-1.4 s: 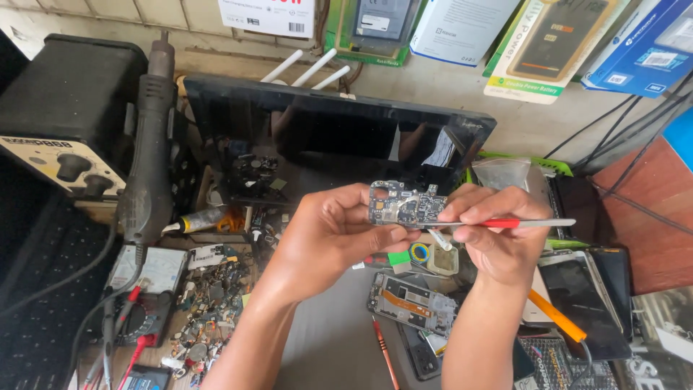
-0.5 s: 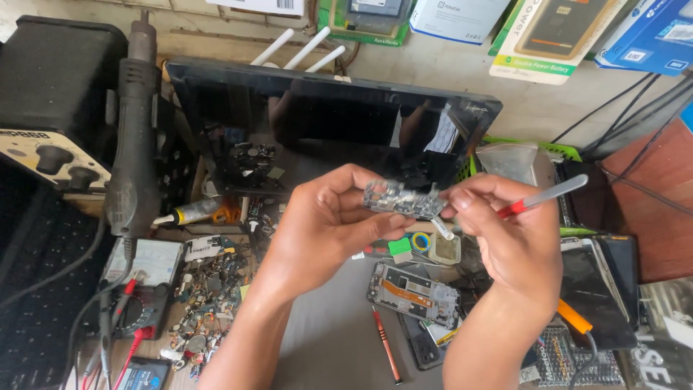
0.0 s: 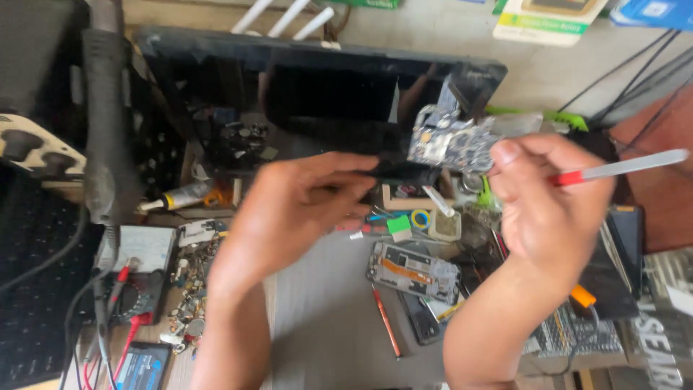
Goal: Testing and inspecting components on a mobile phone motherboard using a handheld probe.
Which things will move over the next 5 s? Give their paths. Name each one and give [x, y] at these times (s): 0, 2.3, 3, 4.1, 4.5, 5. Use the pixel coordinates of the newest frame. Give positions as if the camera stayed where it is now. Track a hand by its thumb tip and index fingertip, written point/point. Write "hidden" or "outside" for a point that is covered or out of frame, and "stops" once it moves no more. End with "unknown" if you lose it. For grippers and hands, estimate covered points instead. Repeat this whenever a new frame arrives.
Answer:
phone motherboard: [455, 143] [495, 154] [403, 191] [415, 191] [414, 189] [420, 193]
metal tweezers with red grip: [579, 175] hidden [517, 200] [523, 198] [525, 199] [532, 197]
left hand: [363, 195]/[372, 164] [415, 225]/[393, 122] [405, 213]/[426, 163] [401, 212]/[432, 156] [401, 211]/[432, 159] [399, 216]/[430, 155]
right hand: [506, 148]/[506, 152] [550, 168]/[563, 182] [448, 190]/[450, 202] [457, 188]/[457, 201] [456, 188]/[457, 200] [465, 188]/[463, 197]

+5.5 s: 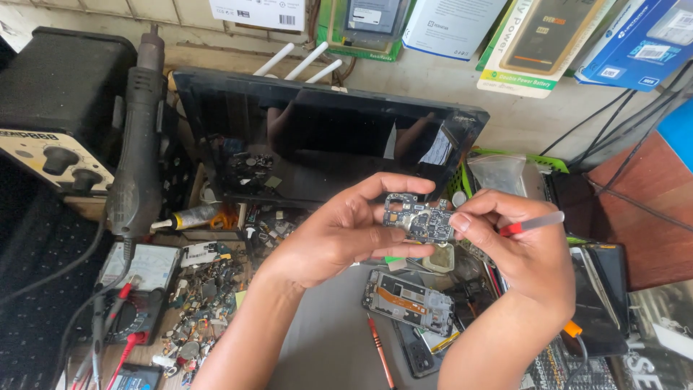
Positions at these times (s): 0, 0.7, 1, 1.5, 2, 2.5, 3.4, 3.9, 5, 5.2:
phone motherboard: [419, 220] [420, 221] [414, 216] [413, 216] [410, 213] [408, 222] [408, 228] [399, 215] [401, 223] [402, 225]
metal tweezers with red grip: [513, 229] [522, 226] [518, 227] [513, 226] [506, 221] [497, 224] [502, 231] [492, 221] [495, 231] [497, 232]
left hand: [407, 234]/[432, 188] [403, 235]/[411, 198] [400, 230]/[405, 199] [400, 231]/[410, 196] [398, 226]/[405, 193] [390, 244]/[409, 198] [393, 245]/[406, 206] [385, 230]/[396, 194] [388, 237]/[396, 205] [389, 241]/[399, 207]
right hand: [457, 219]/[457, 230] [465, 212]/[460, 214] [461, 214]/[454, 221] [456, 215]/[451, 222] [451, 211]/[446, 217] [446, 217]/[443, 227] [450, 223]/[445, 232] [447, 206]/[427, 208] [443, 218]/[430, 221] [443, 219]/[430, 225]

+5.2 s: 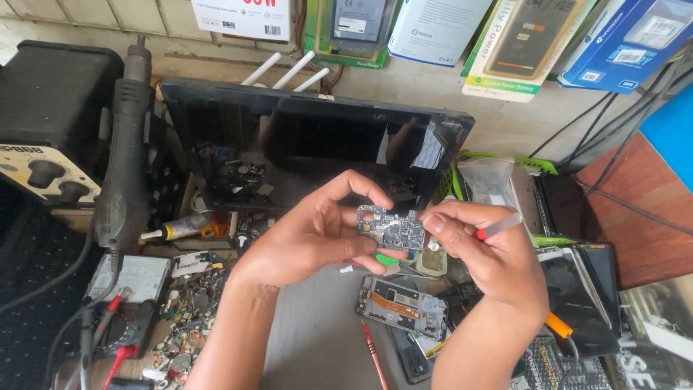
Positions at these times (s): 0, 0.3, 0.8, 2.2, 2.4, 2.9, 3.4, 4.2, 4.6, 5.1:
phone motherboard: [391, 229] [392, 231] [393, 231] [392, 227] [392, 227] [394, 226] [401, 212] [405, 233] [388, 217] [402, 202]
metal tweezers with red grip: [484, 233] [485, 234] [483, 233] [482, 234] [481, 234] [479, 232] [494, 229] [497, 255] [480, 246] [471, 232]
left hand: [377, 244]/[387, 210] [379, 248]/[387, 213] [380, 252]/[388, 214] [382, 247]/[388, 209] [381, 246]/[387, 208] [383, 244]/[389, 207] [371, 233]/[382, 181] [371, 229]/[402, 193] [381, 222]/[379, 201] [379, 219]/[374, 181]
right hand: [432, 221]/[420, 228] [432, 223]/[422, 230] [434, 220]/[423, 232] [431, 229]/[420, 220] [430, 229]/[419, 219] [425, 232]/[421, 219] [429, 219]/[428, 205] [437, 240]/[432, 208] [419, 246]/[428, 233] [418, 223]/[440, 193]

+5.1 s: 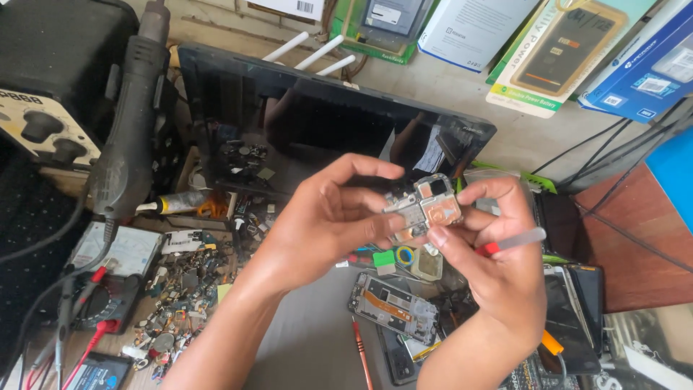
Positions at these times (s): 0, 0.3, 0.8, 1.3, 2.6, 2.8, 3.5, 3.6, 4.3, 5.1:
phone motherboard: [424, 208] [427, 223] [438, 223] [439, 217] [443, 222] [445, 224] [446, 223] [446, 224] [429, 192] [427, 175]
metal tweezers with red grip: [493, 247] [483, 257] [491, 252] [490, 249] [493, 256] [495, 259] [493, 258] [493, 258] [607, 269] [548, 267]
left hand: [400, 223]/[398, 183] [401, 220]/[406, 195] [402, 230]/[412, 194] [403, 224]/[410, 192] [408, 228]/[417, 192] [406, 228]/[418, 192] [407, 231]/[420, 192] [407, 232]/[422, 193] [392, 203]/[400, 147] [421, 217]/[411, 183]
right hand: [437, 231]/[464, 203] [415, 256]/[445, 177] [424, 252]/[447, 191] [423, 246]/[446, 188] [426, 250]/[455, 193] [427, 251]/[456, 194] [429, 252]/[458, 195] [429, 252]/[459, 196] [663, 294]/[586, 251] [480, 227]/[510, 232]

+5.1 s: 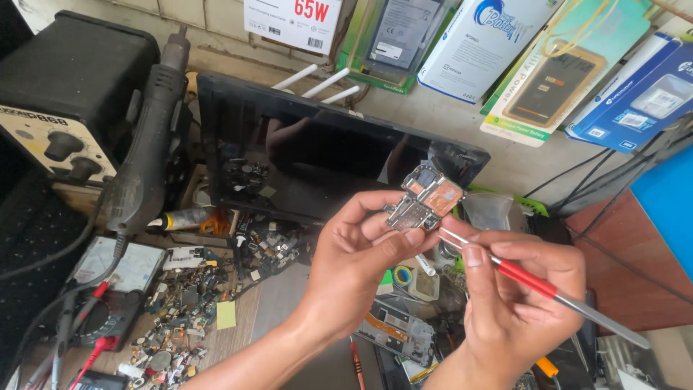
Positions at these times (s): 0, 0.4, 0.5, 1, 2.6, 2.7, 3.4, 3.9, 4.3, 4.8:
phone motherboard: [424, 198] [423, 202] [421, 201] [424, 203] hidden hidden hidden [410, 202] [411, 189] [413, 191]
metal tweezers with red grip: [536, 285] [529, 286] [527, 287] [525, 289] hidden hidden hidden [517, 273] [506, 270] [506, 272]
right hand: [473, 247]/[501, 253] [466, 246]/[489, 254] [463, 248]/[486, 254] [459, 249]/[486, 255] [514, 300]/[545, 296] [512, 316]/[545, 311] [460, 267]/[445, 273] [466, 250]/[502, 253] [453, 239]/[490, 248] [451, 237]/[487, 247]

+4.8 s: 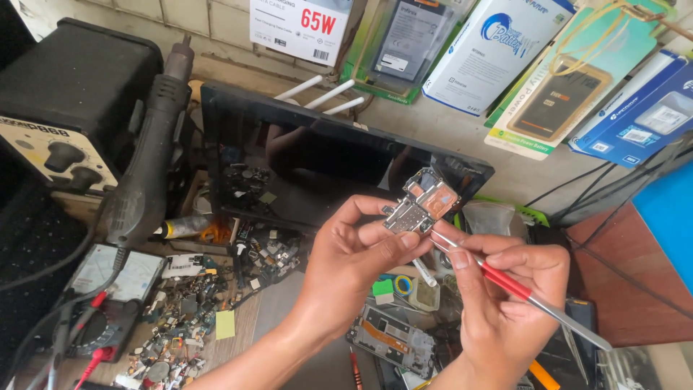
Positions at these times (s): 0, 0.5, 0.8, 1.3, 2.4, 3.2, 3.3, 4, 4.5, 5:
phone motherboard: [422, 204] [414, 198] [415, 199] [414, 199] [416, 203] [412, 200] [409, 197] [403, 186] [419, 204] [425, 203]
metal tweezers with red grip: [516, 289] [537, 304] [504, 292] [498, 287] [498, 287] [514, 285] [520, 277] [544, 272] [526, 291] [512, 293]
left hand: [413, 240]/[398, 219] [406, 233]/[394, 214] [404, 232]/[391, 216] [405, 234]/[390, 216] [412, 237]/[393, 218] [408, 235]/[382, 212] [402, 231]/[371, 211] [387, 218]/[393, 228] [406, 237]/[387, 235] [404, 227]/[370, 228]
right hand: [461, 251]/[498, 264] [499, 259]/[523, 261] [456, 253]/[482, 256] [449, 247]/[478, 253] [449, 246]/[474, 252] [467, 247]/[488, 252] [478, 250]/[494, 248] [505, 246]/[515, 240] [472, 256]/[527, 257] [452, 258]/[502, 268]

